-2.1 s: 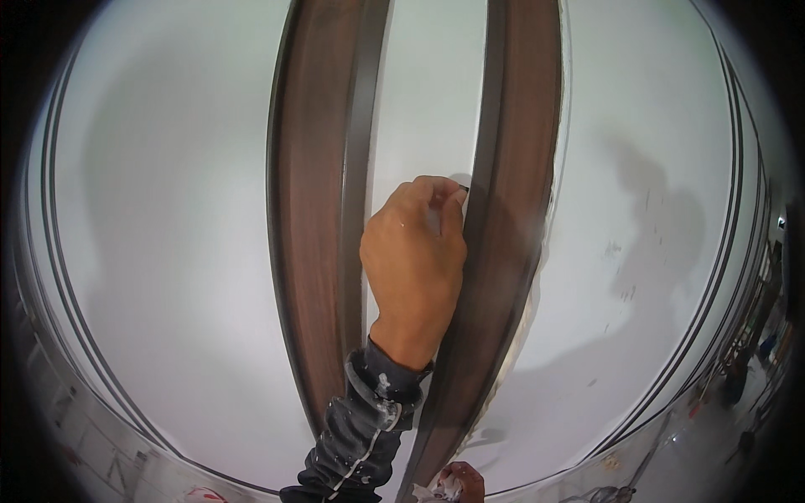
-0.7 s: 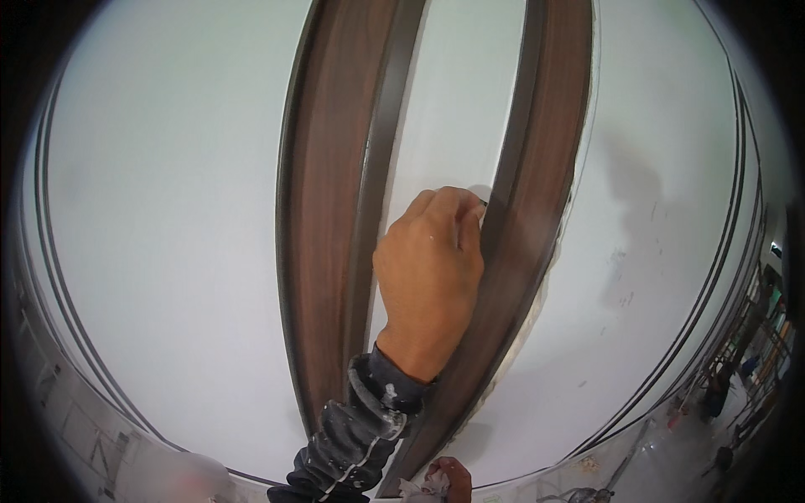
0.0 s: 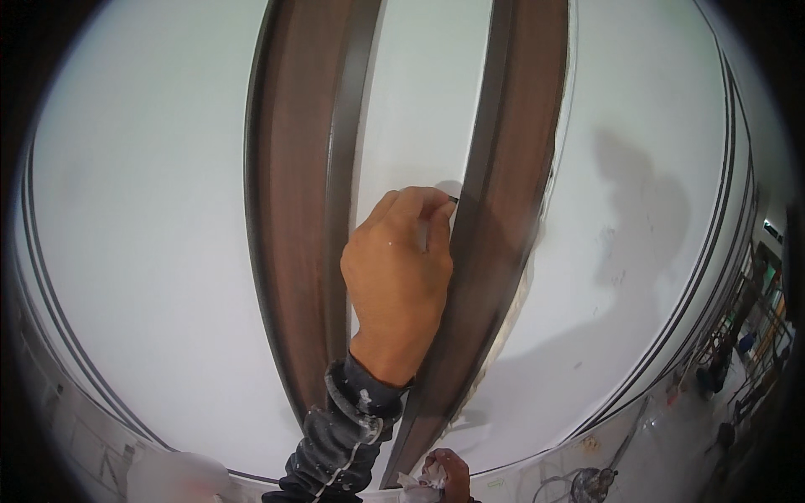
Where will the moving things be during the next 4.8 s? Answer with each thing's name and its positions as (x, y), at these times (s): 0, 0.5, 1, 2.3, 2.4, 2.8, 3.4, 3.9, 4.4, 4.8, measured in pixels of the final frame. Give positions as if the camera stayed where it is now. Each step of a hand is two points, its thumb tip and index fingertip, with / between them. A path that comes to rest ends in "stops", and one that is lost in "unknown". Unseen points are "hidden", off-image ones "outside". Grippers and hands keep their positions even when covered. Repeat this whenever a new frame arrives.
small dark scraper blade: (454, 200) (452, 209) (454, 207) (449, 210) (453, 211) (453, 209) (449, 214) (450, 227) (448, 239) (447, 251)
left hand: (441, 206)/(434, 203) (441, 215)/(434, 212) (444, 213)/(434, 211) (442, 222)/(435, 214) (445, 219)/(437, 210) (442, 216)/(434, 205) (440, 221)/(433, 213) (440, 234)/(434, 227) (438, 246)/(433, 241) (436, 258)/(432, 254)
right hand: (442, 452)/(428, 457) (438, 456)/(428, 455) (442, 451)/(431, 457) (447, 451)/(437, 457) (450, 450)/(439, 456) (455, 447)/(444, 455) (452, 447)/(438, 452) (445, 452)/(435, 455) (451, 450)/(440, 457) (450, 451)/(441, 458)

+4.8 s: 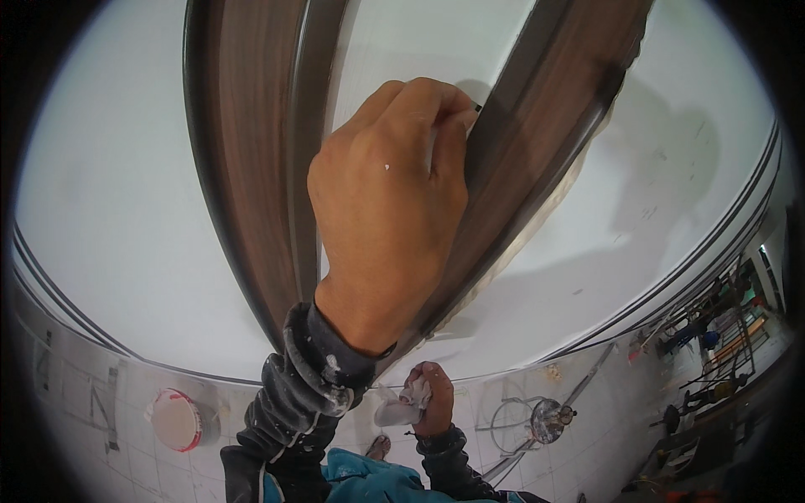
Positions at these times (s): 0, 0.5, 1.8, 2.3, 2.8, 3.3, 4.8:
small dark scraper blade: (478, 108) (468, 125) (452, 154) (448, 162) (431, 189) (426, 196) (414, 217)
left hand: (460, 116)/(454, 109) (448, 133)/(448, 123) (433, 167)/(432, 152) (427, 171)/(434, 160) (410, 197)/(416, 188) (403, 206)/(411, 197) (393, 225)/(398, 217)

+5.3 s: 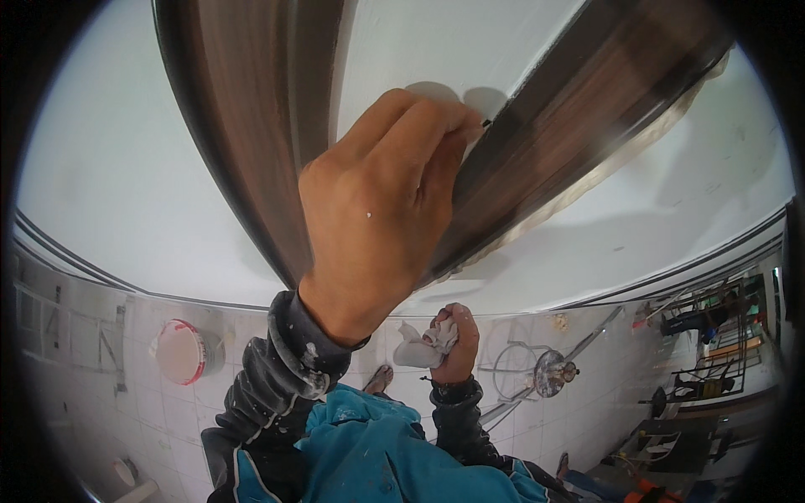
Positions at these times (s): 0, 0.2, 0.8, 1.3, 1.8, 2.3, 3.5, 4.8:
small dark scraper blade: (485, 123) (479, 129) (465, 154) (481, 132) (470, 138) (456, 156) (466, 152) (440, 177)
left hand: (457, 130)/(465, 121) (452, 135)/(459, 128) (437, 160)/(448, 153) (451, 138)/(464, 129) (440, 149)/(451, 142) (428, 167)/(438, 159) (440, 161)/(447, 154) (422, 186)/(424, 176)
right hand: (460, 310)/(447, 310) (463, 310)/(453, 311) (470, 315)/(457, 319) (474, 317)/(462, 321) (472, 314)/(459, 318) stops

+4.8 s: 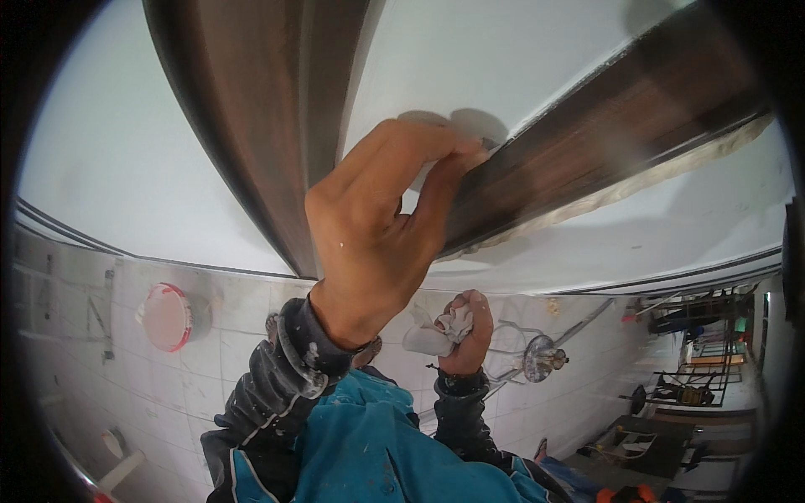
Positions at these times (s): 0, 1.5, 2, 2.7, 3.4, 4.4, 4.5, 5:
small dark scraper blade: (488, 145) (524, 135) (514, 132) (489, 153) (548, 107) (529, 118) (522, 123) (513, 129)
crumpled white rag: (440, 329) (444, 324) (439, 311) stops
left hand: (462, 153)/(470, 140) (492, 143)/(503, 133) (478, 142)/(494, 126) (460, 162)/(470, 149) (517, 112)/(528, 93) (493, 122)/(508, 115) (487, 127)/(501, 120) (479, 134)/(492, 128)
right hand: (479, 296)/(467, 297) (460, 284)/(446, 283) (460, 274)/(445, 274) (463, 278)/(448, 280) (470, 283)/(457, 281) stops

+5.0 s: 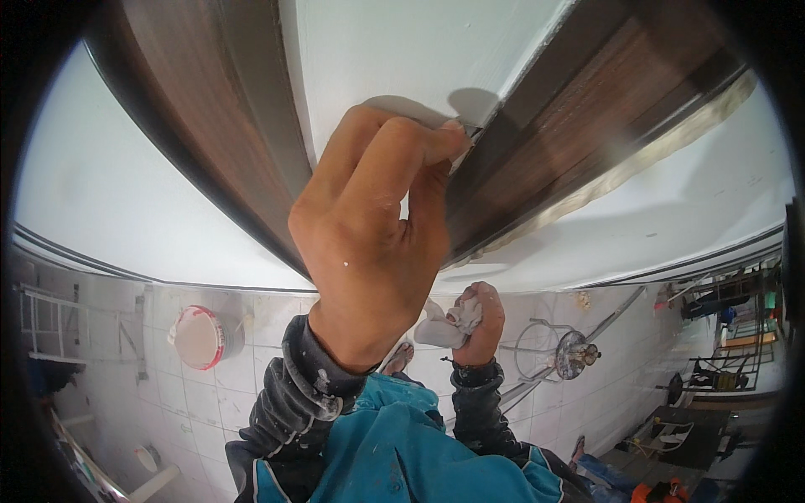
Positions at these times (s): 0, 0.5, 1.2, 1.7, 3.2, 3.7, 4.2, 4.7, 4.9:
small dark scraper blade: (474, 132) (464, 134) (428, 162) (407, 265) (459, 164) (461, 175) stops
left hand: (442, 143)/(450, 136) (430, 151)/(440, 145) (395, 182)/(406, 172) (401, 273)/(392, 262) (433, 175)/(444, 171) (424, 204)/(437, 190) (420, 188)/(434, 191) stops

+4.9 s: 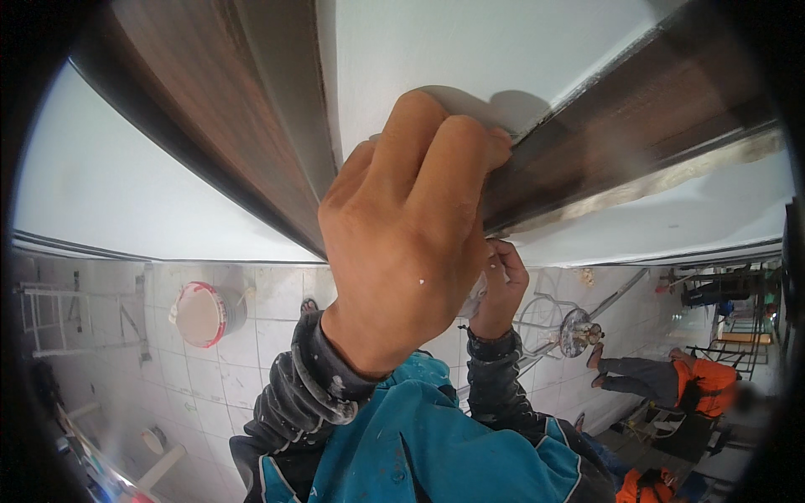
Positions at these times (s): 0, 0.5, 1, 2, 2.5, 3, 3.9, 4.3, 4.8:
small dark scraper blade: (512, 137) (498, 146) (507, 115) (509, 122) (512, 124) (513, 130) (387, 291) (299, 299) (299, 305)
crumpled white rag: (474, 297) (465, 289) (467, 286) (470, 279) (476, 285) (475, 284) (479, 271) (539, 214) (544, 207)
left hand: (469, 152)/(484, 150) (454, 154)/(472, 156) (492, 134)/(484, 117) (481, 134)/(480, 125) (478, 137)/(491, 128) (472, 140)/(487, 138) (378, 295)/(370, 292) (298, 302)/(293, 301) (296, 303)/(292, 304)
right hand: (488, 250)/(479, 248) (485, 246)/(477, 244) (488, 246)/(481, 244) (486, 240)/(478, 240) (483, 239)/(476, 240) (484, 241)/(476, 240) (493, 234)/(498, 234) (508, 156)/(549, 168) (579, 150)/(580, 150)

